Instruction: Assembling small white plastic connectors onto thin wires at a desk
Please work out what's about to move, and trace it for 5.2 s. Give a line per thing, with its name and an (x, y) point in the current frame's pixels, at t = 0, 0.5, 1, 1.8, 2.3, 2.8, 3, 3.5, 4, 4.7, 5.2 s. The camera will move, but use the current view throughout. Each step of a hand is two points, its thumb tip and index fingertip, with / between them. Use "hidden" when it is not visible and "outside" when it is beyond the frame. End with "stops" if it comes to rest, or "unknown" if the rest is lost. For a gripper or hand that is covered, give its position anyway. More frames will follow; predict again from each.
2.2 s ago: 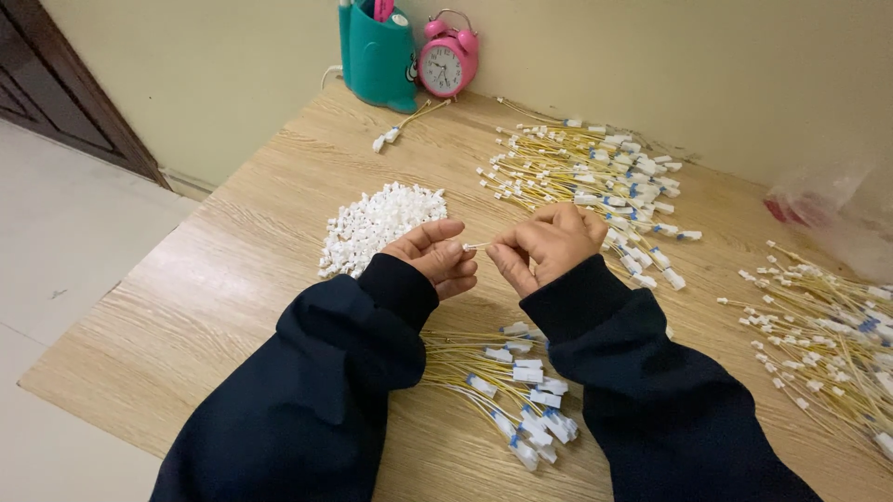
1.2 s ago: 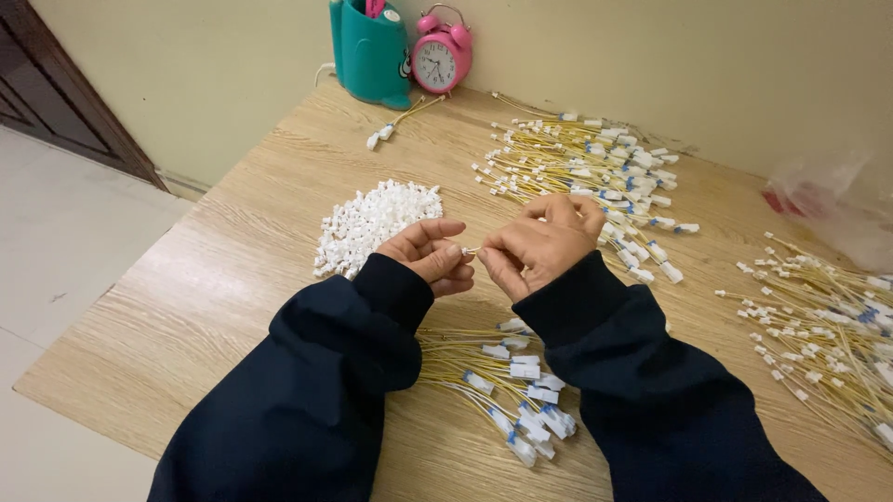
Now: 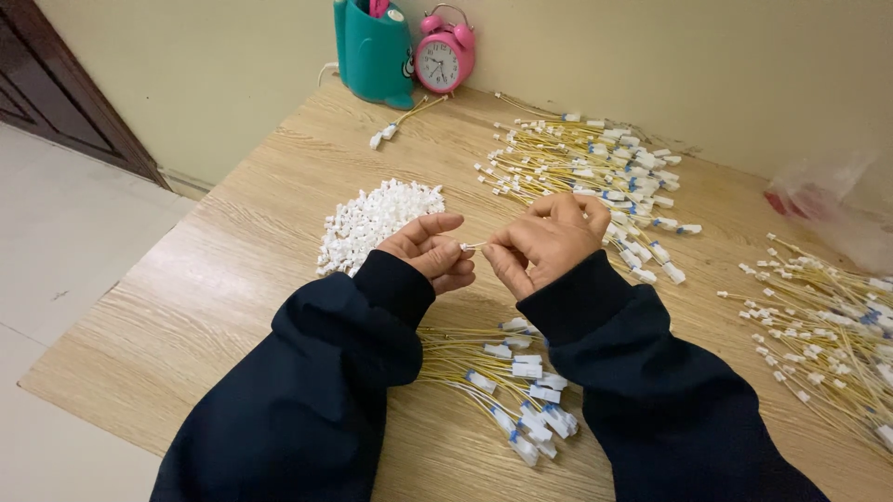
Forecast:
yellow and white wire with plug: (518, 252) (518, 256) (563, 238) (626, 282) stops
yellow and white wire with plug: hidden hidden (492, 333) (517, 320) (530, 209) (470, 229) (485, 225) (486, 219) (550, 253) (539, 271) (550, 266)
small white plastic connector: (465, 247) (469, 252) (511, 223) (517, 241) stops
left hand: (456, 245)/(457, 224) (462, 249)/(460, 226) (458, 239)/(454, 224) (482, 388)/(497, 346) (478, 258)/(474, 247) (502, 229)/(498, 243) (468, 218)/(467, 228) (429, 201)/(435, 212) (495, 241)/(487, 245) (479, 265)/(477, 262) (386, 268)/(395, 260)
right hand: (487, 245)/(496, 252) (484, 247)/(491, 253) (519, 244)/(531, 235) (574, 321)/(577, 306) (582, 234)/(588, 218) (539, 246)/(543, 239) (560, 244)/(560, 235) (560, 237)/(561, 227) (499, 253)/(496, 239) (494, 256)/(494, 257) (513, 248)/(515, 258)

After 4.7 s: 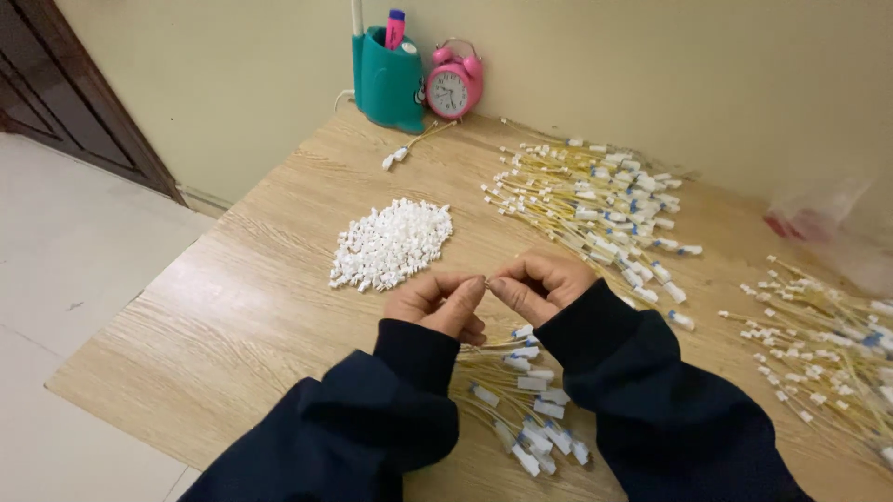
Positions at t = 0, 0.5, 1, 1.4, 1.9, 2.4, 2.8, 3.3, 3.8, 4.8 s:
yellow and white wire with plug: (537, 290) (548, 285) (548, 286) (545, 287) (535, 289) (525, 293) (529, 290) (527, 294) (527, 300) (528, 309)
small white plastic connector: hidden hidden hidden (447, 252) (479, 289) (481, 289) (475, 283) (466, 280) (469, 285) (476, 298)
left hand: (481, 283)/(479, 281) (392, 286)/(401, 277) (431, 266)/(434, 260) (451, 258)/(447, 245) (488, 302)/(488, 280) (484, 286)/(482, 283) (467, 283)/(474, 276) (461, 281)/(470, 270) (462, 285)/(472, 281) (469, 293)/(475, 292)
right hand: (495, 275)/(495, 276) (514, 268)/(515, 277) (515, 267)/(513, 277) (513, 273)/(512, 282) (509, 273)/(506, 284) (494, 288)/(495, 285) (494, 281)/(497, 287) (494, 289)/(496, 292) (497, 290)/(499, 295) (494, 300)/(496, 303)

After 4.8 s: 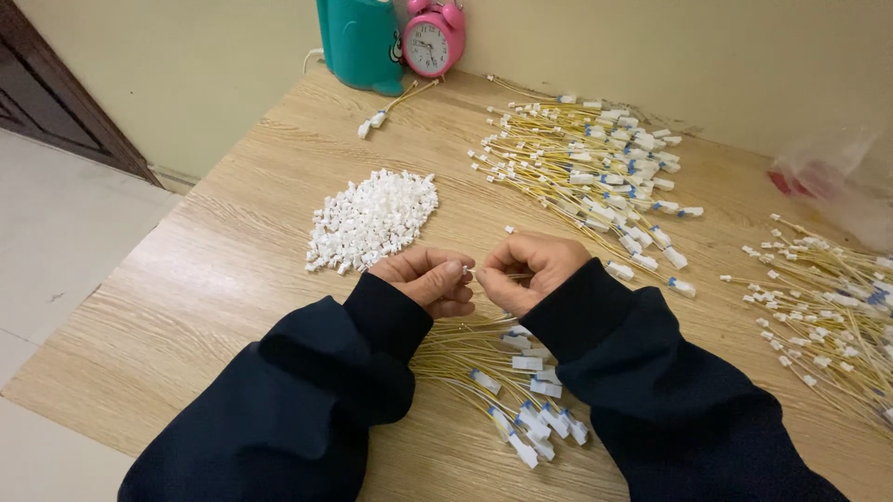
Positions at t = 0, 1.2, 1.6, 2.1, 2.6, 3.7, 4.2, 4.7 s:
yellow and white wire with plug: (520, 282) (498, 258) (507, 261) (508, 262) (510, 269) (511, 273) (505, 250) (596, 232)
small white plastic connector: (466, 271) (448, 251) (454, 257) (458, 261) (458, 263) (463, 265) (450, 253) (540, 206)
left hand: (459, 266)/(465, 265) (442, 245)/(446, 244) (444, 254)/(445, 245) (447, 259)/(450, 248) (448, 261)/(450, 251) (454, 264)/(451, 252) (443, 249)/(443, 239) (451, 305)/(459, 274)
right hand: (484, 273)/(487, 276) (458, 292)/(463, 286) (480, 261)/(485, 262) (486, 259)/(488, 264) (481, 265)/(486, 270) (470, 265)/(480, 273) (487, 253)/(486, 252) (572, 238)/(574, 228)

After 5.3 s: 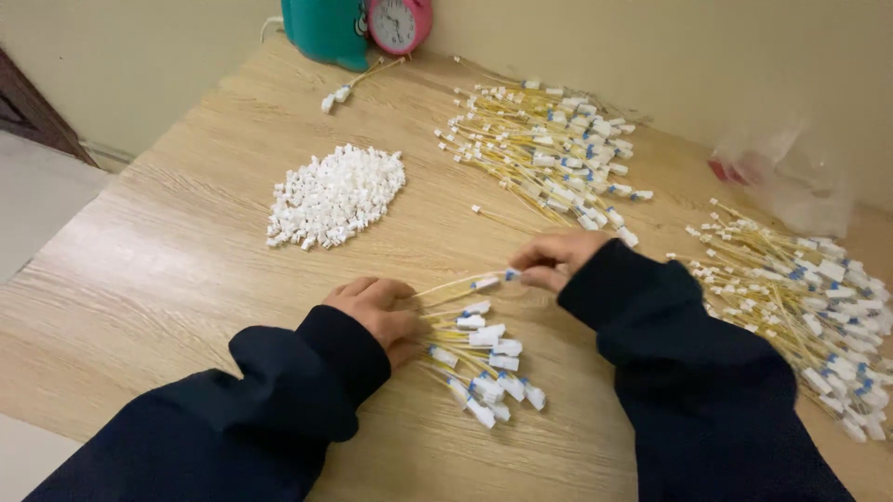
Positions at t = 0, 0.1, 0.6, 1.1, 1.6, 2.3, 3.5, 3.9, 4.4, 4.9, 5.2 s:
yellow and white wire with plug: (465, 282) (471, 259) (409, 193) (428, 225) (474, 239) (467, 242) (464, 248) (473, 242) (465, 243) (468, 235) (455, 244)
small white plastic connector: hidden hidden hidden hidden hidden hidden (353, 248) (411, 238) (421, 244) (415, 241) (388, 224)
left hand: (418, 349)/(417, 326) (395, 337)/(393, 336) (409, 234)/(364, 208) (392, 206)/(387, 216) (424, 232)/(417, 240) (273, 245)/(272, 228) (347, 252)/(350, 244) (402, 236)/(419, 229) (422, 247)/(425, 241) (418, 244)/(418, 241) (381, 218)/(395, 216)
right hand: (519, 273)/(516, 263) (534, 253)/(533, 245) (482, 230)/(485, 217) (499, 238)/(497, 226) (431, 236)/(431, 235) (440, 233)/(444, 235) (432, 245)/(436, 251) (441, 242)/(444, 244) (436, 243)/(438, 248) (435, 219)/(439, 224) (432, 234)/(436, 242)

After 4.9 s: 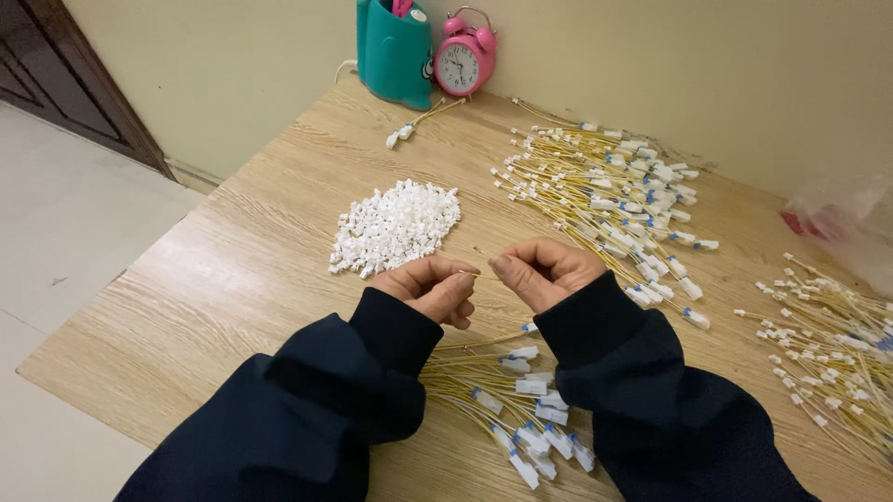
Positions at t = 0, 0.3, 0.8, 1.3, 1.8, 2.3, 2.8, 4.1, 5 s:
yellow and white wire with plug: (534, 276) (522, 284) (525, 295) (522, 296) (512, 275) (508, 273) (506, 268) (510, 280) (509, 287)
small white plastic connector: (470, 275) (445, 255) (458, 273) (466, 281) (450, 262) (443, 261) (450, 267) (454, 271) (459, 275)
left hand: (473, 278)/(472, 274) (439, 249)/(451, 248) (452, 263)/(464, 269) (462, 272)/(469, 279) (448, 249)/(454, 256) (434, 249)/(433, 246) (442, 256)/(441, 254) (445, 259)/(445, 258) (448, 262)/(447, 260)
right hand: (494, 255)/(497, 260) (490, 270)/(492, 278) (488, 279)/(489, 287) (493, 285)/(493, 294) (488, 255)/(484, 255) (508, 263)/(495, 276) (488, 266)/(491, 272) (477, 273)/(488, 281) (470, 275)/(477, 289)

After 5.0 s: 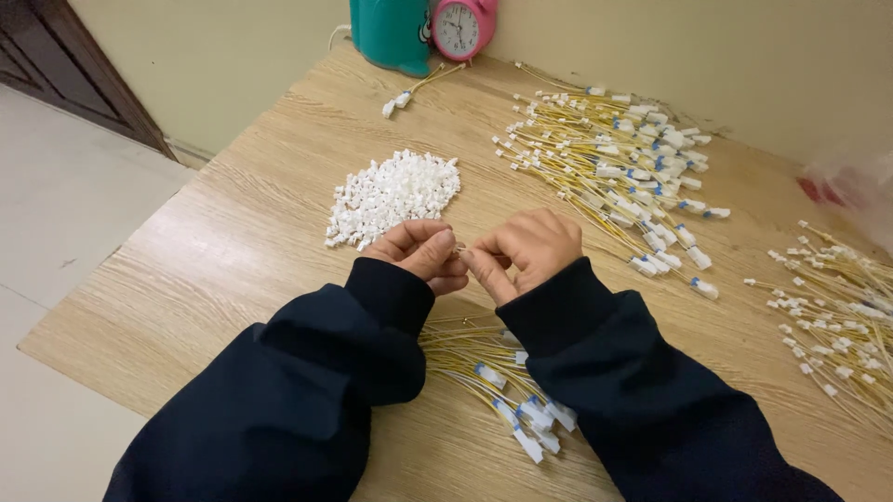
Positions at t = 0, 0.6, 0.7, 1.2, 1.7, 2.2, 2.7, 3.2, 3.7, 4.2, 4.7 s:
yellow and white wire with plug: (509, 259) (582, 207) (586, 215) (588, 220) hidden hidden hidden hidden hidden hidden hidden
yellow and white wire with plug: (472, 317) (472, 317) (472, 317) (509, 274) (411, 237) (475, 258) (521, 269) (525, 250) (512, 257) (517, 262) (507, 254)
small white plastic connector: (459, 248) (521, 204) (529, 199) (530, 199) hidden hidden hidden hidden hidden hidden hidden
small white plastic connector: hidden hidden hidden hidden hidden hidden hidden hidden (341, 231) (408, 226) (421, 228)
left hand: (448, 235)/(446, 233) (474, 332)/(479, 297) (470, 357)/(475, 319) (448, 348)/(464, 321) (469, 244)/(455, 222) (377, 199)/(384, 209) (447, 239)/(442, 237) (282, 228)/(278, 203) (334, 235)/(330, 227) (411, 223)/(409, 192) (418, 228)/(426, 223)
right hand: (469, 248)/(476, 261) (564, 215)/(579, 188) (577, 210)/(588, 195) (545, 255)/(543, 246) (518, 225)/(515, 217) (532, 222)/(532, 218) (462, 236)/(463, 232) (465, 224)/(471, 233) (466, 238)/(470, 245) (462, 249)/(466, 246) (469, 247)/(470, 243)

